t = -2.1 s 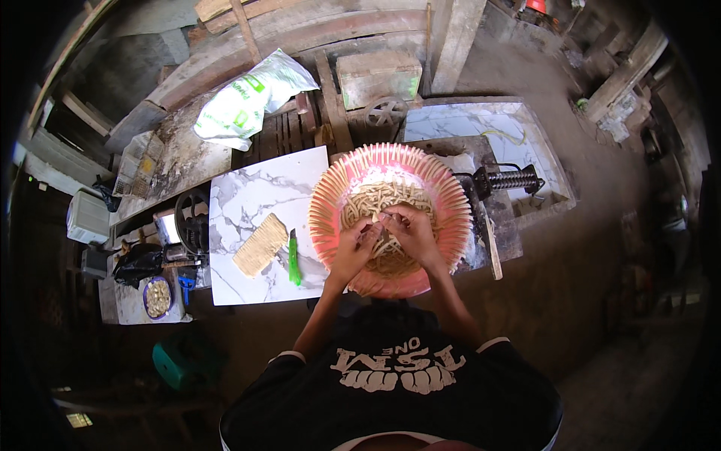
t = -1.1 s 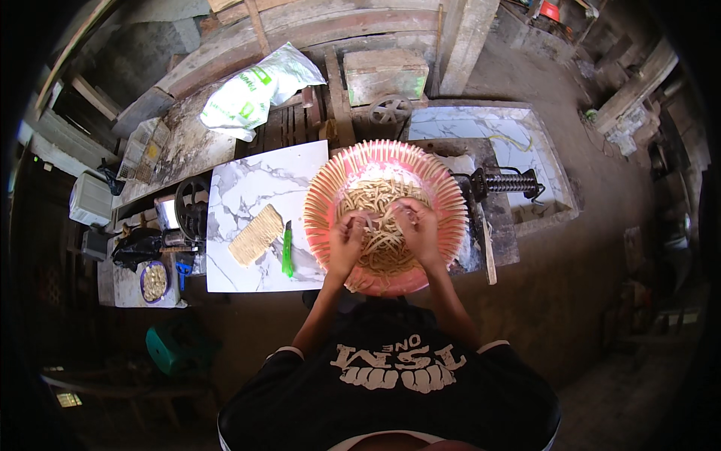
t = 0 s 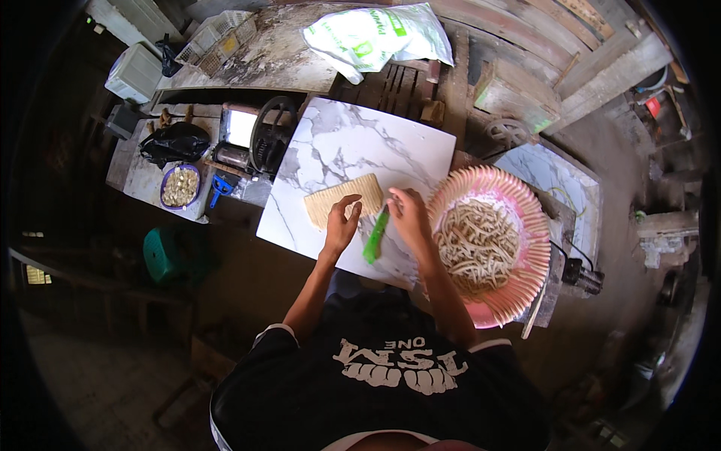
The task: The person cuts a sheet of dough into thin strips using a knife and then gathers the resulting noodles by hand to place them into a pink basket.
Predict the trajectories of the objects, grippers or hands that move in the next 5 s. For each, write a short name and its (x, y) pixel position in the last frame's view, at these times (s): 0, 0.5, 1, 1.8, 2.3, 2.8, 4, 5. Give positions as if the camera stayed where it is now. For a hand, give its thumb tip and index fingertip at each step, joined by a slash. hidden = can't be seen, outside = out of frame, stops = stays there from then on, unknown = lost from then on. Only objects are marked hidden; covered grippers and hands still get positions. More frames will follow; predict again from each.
small bunch of dough strips: hidden hidden hidden hidden hidden hidden (387, 204) (420, 208)
left hand: (360, 209)/(360, 200) (366, 208)/(366, 201) (371, 208)/(372, 201) (362, 191)/(364, 185) (349, 198)/(345, 193) (410, 214)/(413, 205) (350, 203)/(349, 195) (415, 220)/(421, 214)
right hand: (394, 206)/(396, 195) (407, 209)/(402, 203) (404, 206)/(400, 200) (446, 230)/(449, 224) (377, 209)/(381, 202) (447, 234)/(451, 226) (391, 206)/(388, 199) (425, 218)/(435, 201)

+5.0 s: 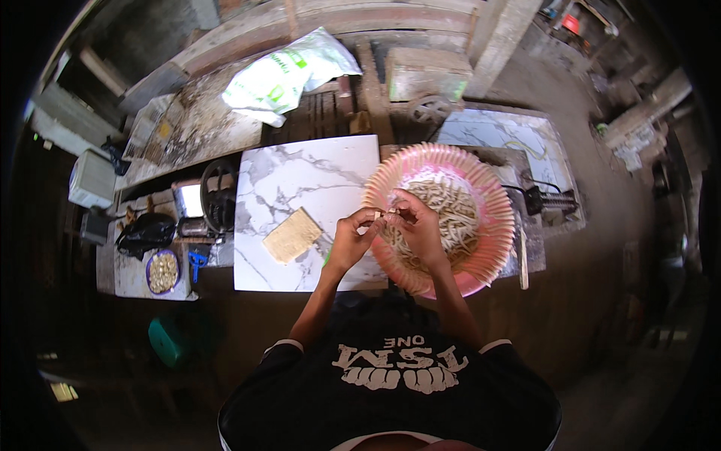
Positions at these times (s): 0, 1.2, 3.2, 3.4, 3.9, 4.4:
left hand: (381, 228)/(385, 220) (322, 246)/(316, 239) (406, 224)/(408, 215) (405, 218)/(406, 207) (353, 225)/(350, 216) (329, 246)/(325, 240)
right hand: (390, 222)/(392, 203) (346, 228)/(340, 218) (413, 217)/(414, 202) (442, 218)/(445, 205) (371, 226)/(368, 214) (356, 231)/(346, 223)

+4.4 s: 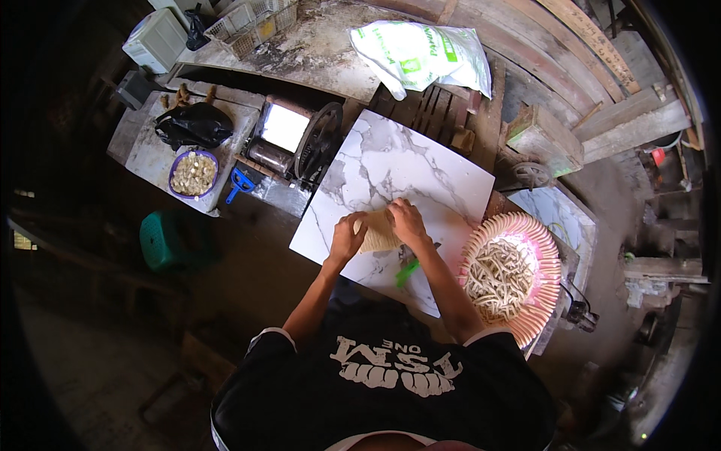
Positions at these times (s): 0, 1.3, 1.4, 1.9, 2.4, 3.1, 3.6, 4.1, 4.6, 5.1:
small bunch of dough strips: hidden hidden hidden hidden hidden hidden (382, 209) (399, 229) (436, 232) (435, 245)
left hand: (366, 225)/(365, 216) (416, 244)/(420, 234) (425, 247)/(430, 239) (449, 251)/(454, 230) (368, 231)/(363, 218) (371, 228)/(367, 215) (367, 226)/(363, 215) (397, 238)/(400, 222) (436, 241)/(436, 234) (430, 246)/(432, 237)
right hand: (394, 223)/(389, 211) (426, 243)/(428, 227) (442, 252)/(449, 235) (457, 268)/(471, 255) (381, 226)/(381, 211) (390, 224)/(390, 214) (383, 216)/(381, 208) (402, 234)/(403, 227) (469, 260)/(476, 257) (450, 256)/(454, 251)

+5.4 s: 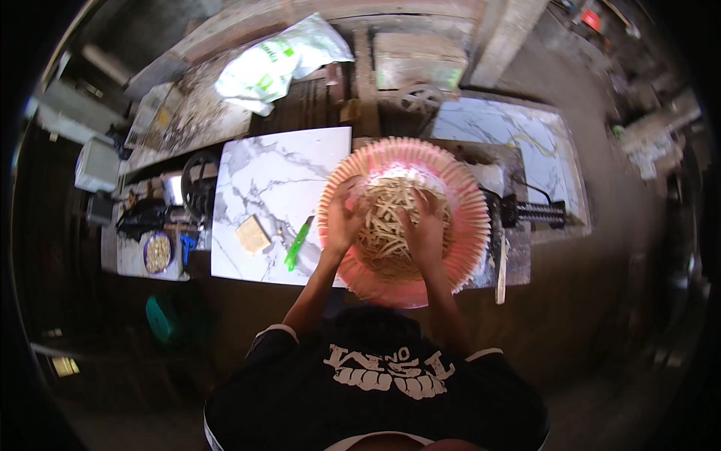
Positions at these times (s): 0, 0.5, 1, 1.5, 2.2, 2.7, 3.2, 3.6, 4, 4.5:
small bunch of dough strips: hidden hidden hidden (344, 211) (343, 227) (376, 215) (370, 207) hidden hidden hidden
left hand: (371, 201)/(361, 185) (312, 242)/(310, 235) (320, 242)/(321, 237) (317, 234)/(319, 228) (347, 240)/(346, 226) (374, 224)/(379, 215) (376, 215)/(378, 207) (379, 206)/(374, 197) (311, 249)/(306, 242) (324, 239)/(320, 230)
right hand: (402, 214)/(412, 198) (327, 231)/(324, 219) (339, 221)/(337, 210) (343, 217)/(341, 207) (346, 235)/(344, 225) (394, 231)/(396, 217) (421, 221)/(423, 213) (410, 220)/(413, 210) (316, 230)/(313, 218) (337, 222)/(334, 216)

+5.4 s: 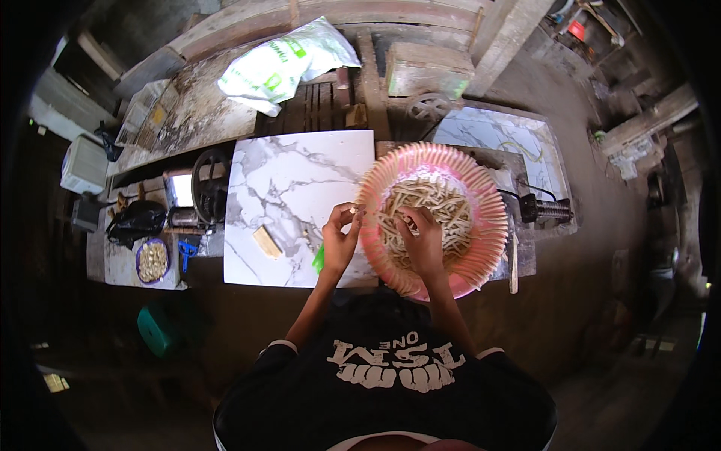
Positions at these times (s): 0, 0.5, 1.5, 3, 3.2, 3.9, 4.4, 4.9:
sliced sheet of dough: (267, 241) (267, 241) (267, 241) (267, 241) (267, 241) (283, 241) (285, 243) (437, 235)
left hand: (361, 219)/(358, 210) (320, 239)/(317, 232) (324, 234)/(320, 228) (361, 229)/(357, 221) (301, 247)/(296, 241) (321, 238)/(317, 229) (333, 234)/(334, 225) (405, 228)/(408, 213)
right hand: (398, 229)/(400, 216) (347, 230)/(345, 222) (334, 232)/(333, 228) (390, 235)/(389, 230) (331, 245)/(327, 237) (328, 232)/(324, 228) (347, 231)/(345, 223) (420, 227)/(422, 218)

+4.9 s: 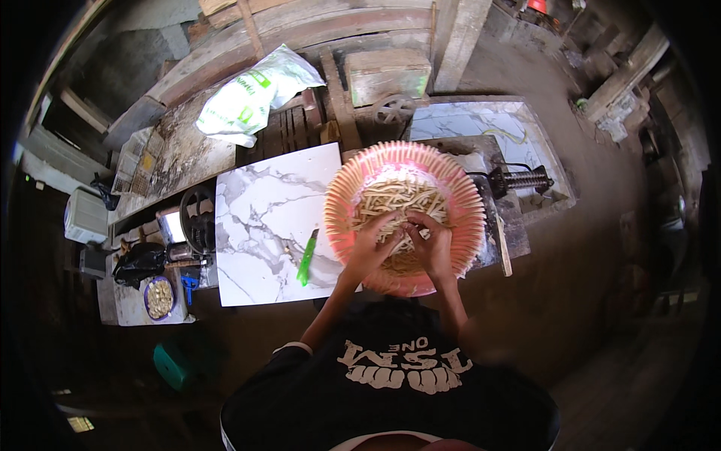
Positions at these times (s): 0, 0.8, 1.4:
green-handled knife: (308, 257) (308, 257) (338, 243)
left hand: (396, 233)/(396, 217) (334, 249)/(325, 237) (358, 253)/(350, 237)
right hand: (410, 229)/(410, 219) (401, 237)/(402, 227) (410, 262)/(411, 257)

